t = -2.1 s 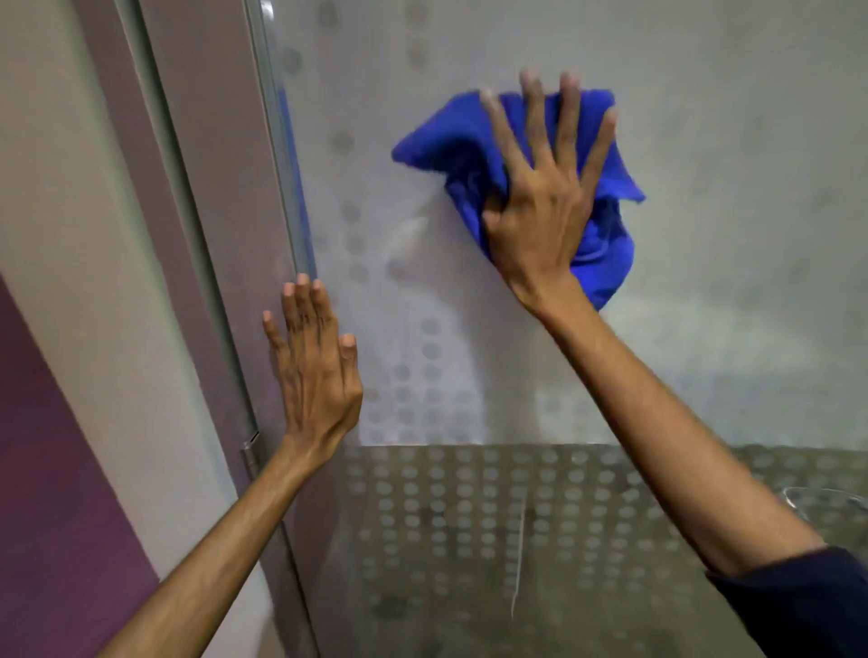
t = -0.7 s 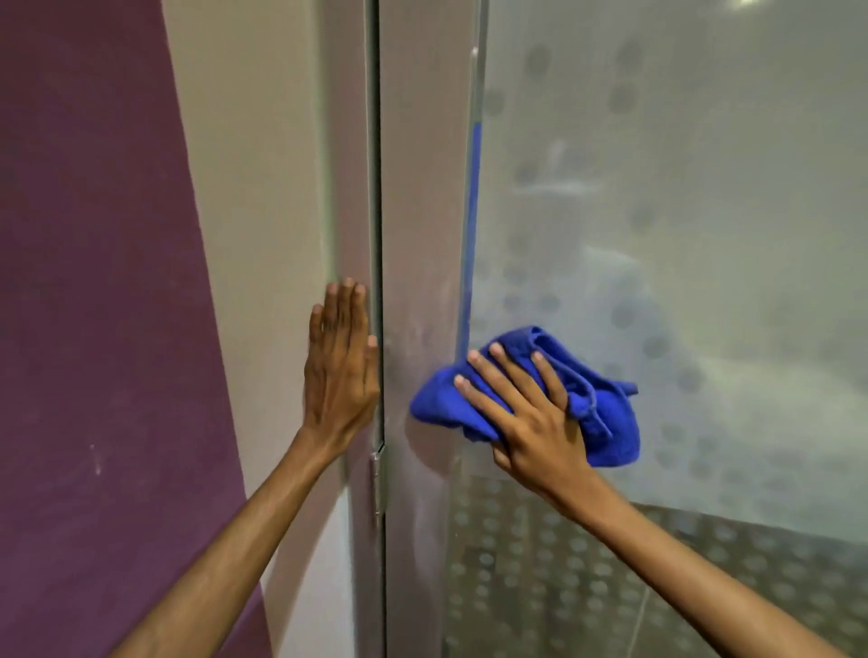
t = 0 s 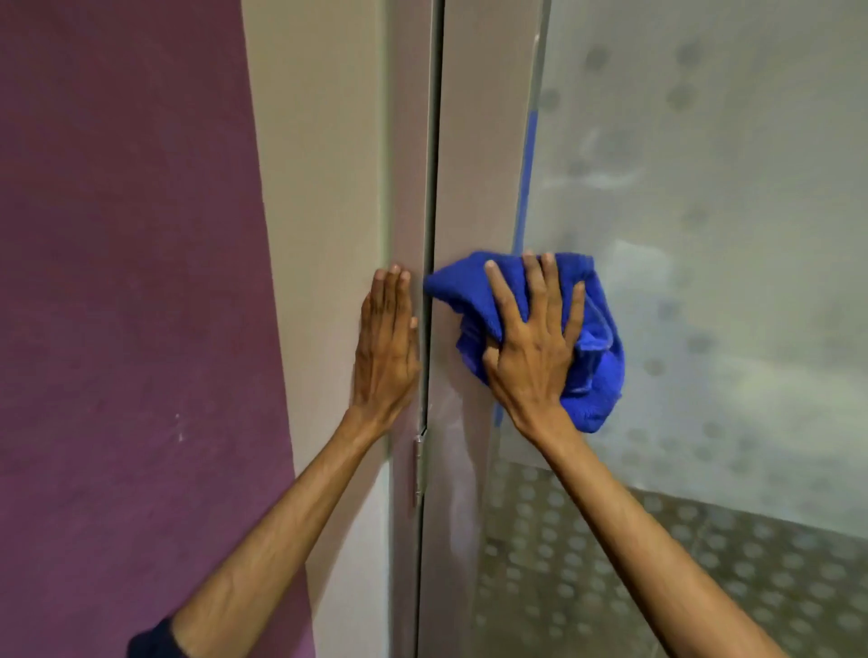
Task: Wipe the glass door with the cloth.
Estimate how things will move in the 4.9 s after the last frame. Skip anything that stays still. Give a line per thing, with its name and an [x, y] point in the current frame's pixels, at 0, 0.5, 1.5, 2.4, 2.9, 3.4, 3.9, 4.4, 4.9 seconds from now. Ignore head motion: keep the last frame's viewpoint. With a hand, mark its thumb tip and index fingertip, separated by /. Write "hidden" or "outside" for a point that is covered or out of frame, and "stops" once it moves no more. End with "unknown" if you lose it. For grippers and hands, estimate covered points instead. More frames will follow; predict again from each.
blue microfiber cloth: [536, 332] [548, 250] [737, 84] [664, 33] [852, 102] outside outside outside outside
left hand: [403, 317]/[390, 274] [380, 340]/[400, 270] [488, 255]/[474, 199] [500, 181]/[480, 122] [601, 164]/[573, 104] [750, 129]/[730, 53] outside outside outside/[866, 274]
right hand: [498, 320]/[501, 260] [493, 215]/[539, 157] [691, 44]/outside [592, 19]/outside [803, 90]/[823, 5] outside outside outside outside

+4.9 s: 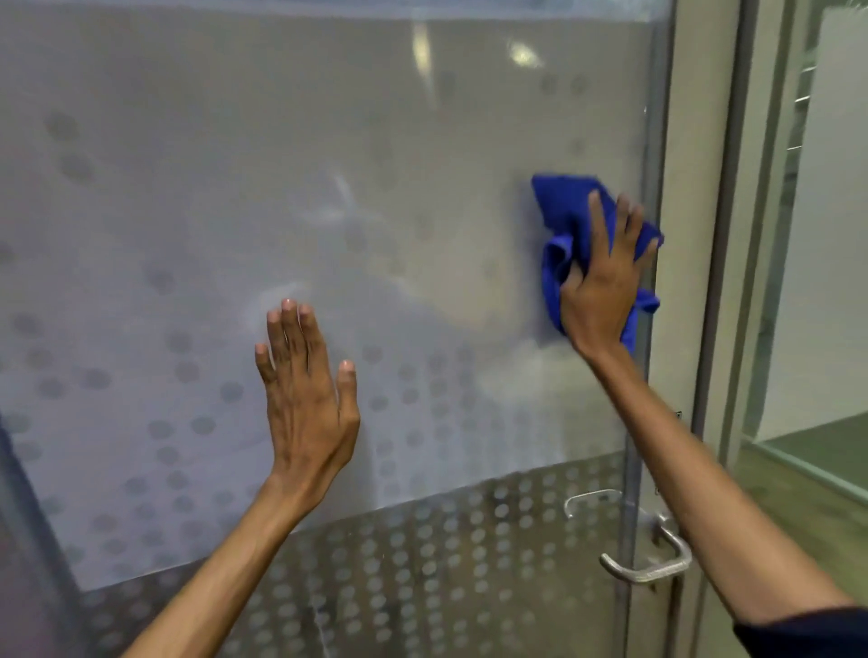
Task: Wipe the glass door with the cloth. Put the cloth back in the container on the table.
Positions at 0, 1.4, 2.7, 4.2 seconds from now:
blue microfiber cloth: [593, 258] [147, 510] outside hidden
left hand: [339, 359]/[295, 307] [3, 475]/[10, 473] outside unknown
right hand: [585, 263]/[603, 201] [108, 568]/[65, 490] outside unknown

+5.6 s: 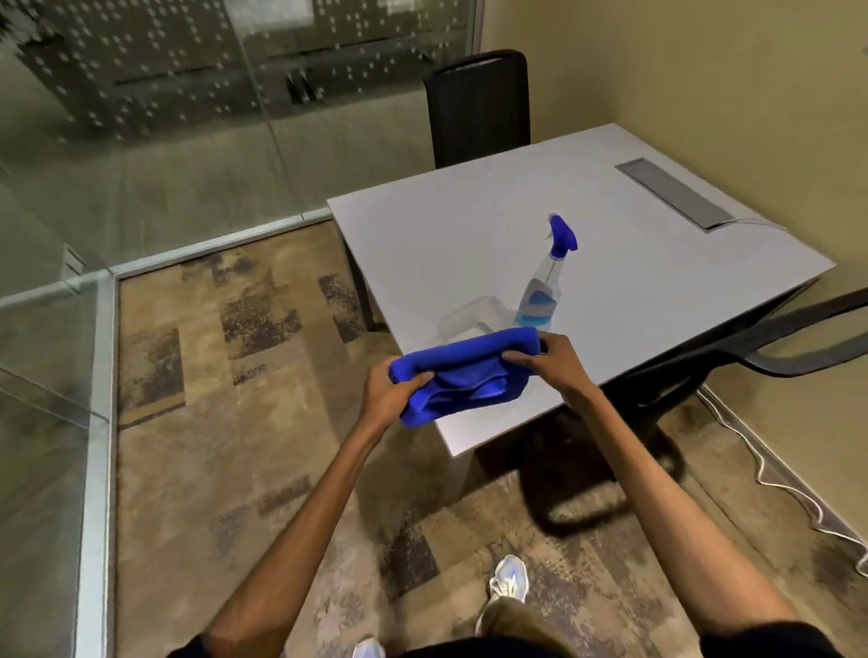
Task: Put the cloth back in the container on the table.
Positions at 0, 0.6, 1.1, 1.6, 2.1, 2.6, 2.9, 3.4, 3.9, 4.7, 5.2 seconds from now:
blue microfiber cloth: [465, 374] [514, 342] [516, 340] [508, 346] stops
clear spray bottle with blue trigger: [545, 281] [545, 281] [545, 281] [545, 281] [545, 281] [545, 281] [547, 279] [550, 277] [546, 246] [476, 276] [479, 306]
left hand: [431, 375]/[418, 367] [486, 352]/[470, 348] [491, 363]/[479, 350] [481, 363]/[470, 343] [483, 367]/[459, 343] [515, 313]/[494, 296] [551, 287]/[528, 266] [553, 280]/[543, 267] [558, 236]/[543, 241] [492, 276]/[465, 271] [485, 305]/[479, 296]
right hand: [505, 354]/[508, 343] [525, 322]/[540, 327] [526, 329]/[538, 327] [530, 349]/[531, 343] [517, 352]/[512, 336] [550, 283]/[565, 280] [549, 263]/[568, 244] [558, 244]/[558, 242] [555, 205]/[559, 198] [481, 245]/[480, 244] [483, 287]/[479, 283]

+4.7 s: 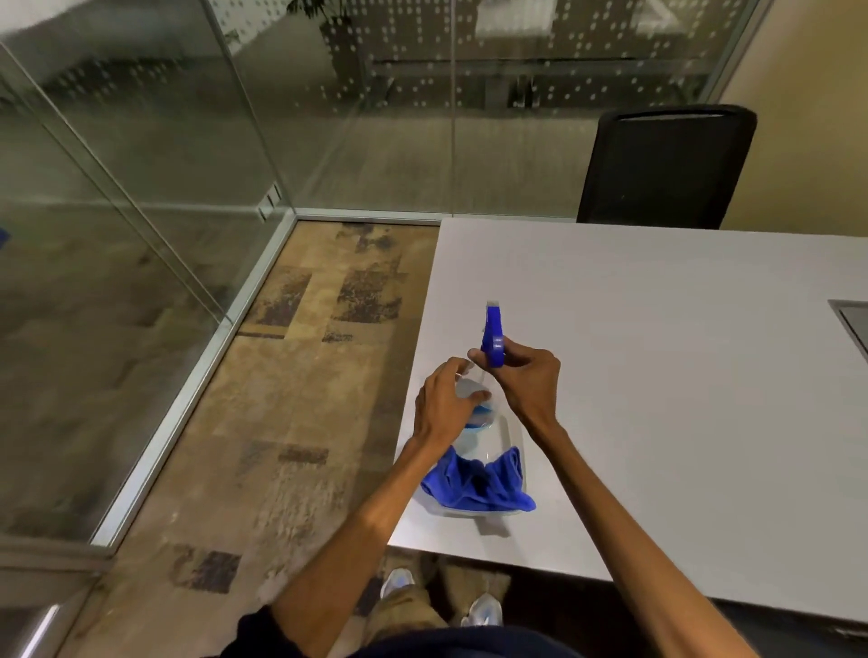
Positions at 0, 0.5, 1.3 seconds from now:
clear spray bottle with blue trigger: [483, 376] [481, 406] [481, 405]
left hand: [488, 389]/[468, 366] [480, 412]/[478, 398] [474, 401]/[466, 377]
right hand: [477, 352]/[484, 348] [479, 394]/[478, 387] [468, 397]/[502, 365]

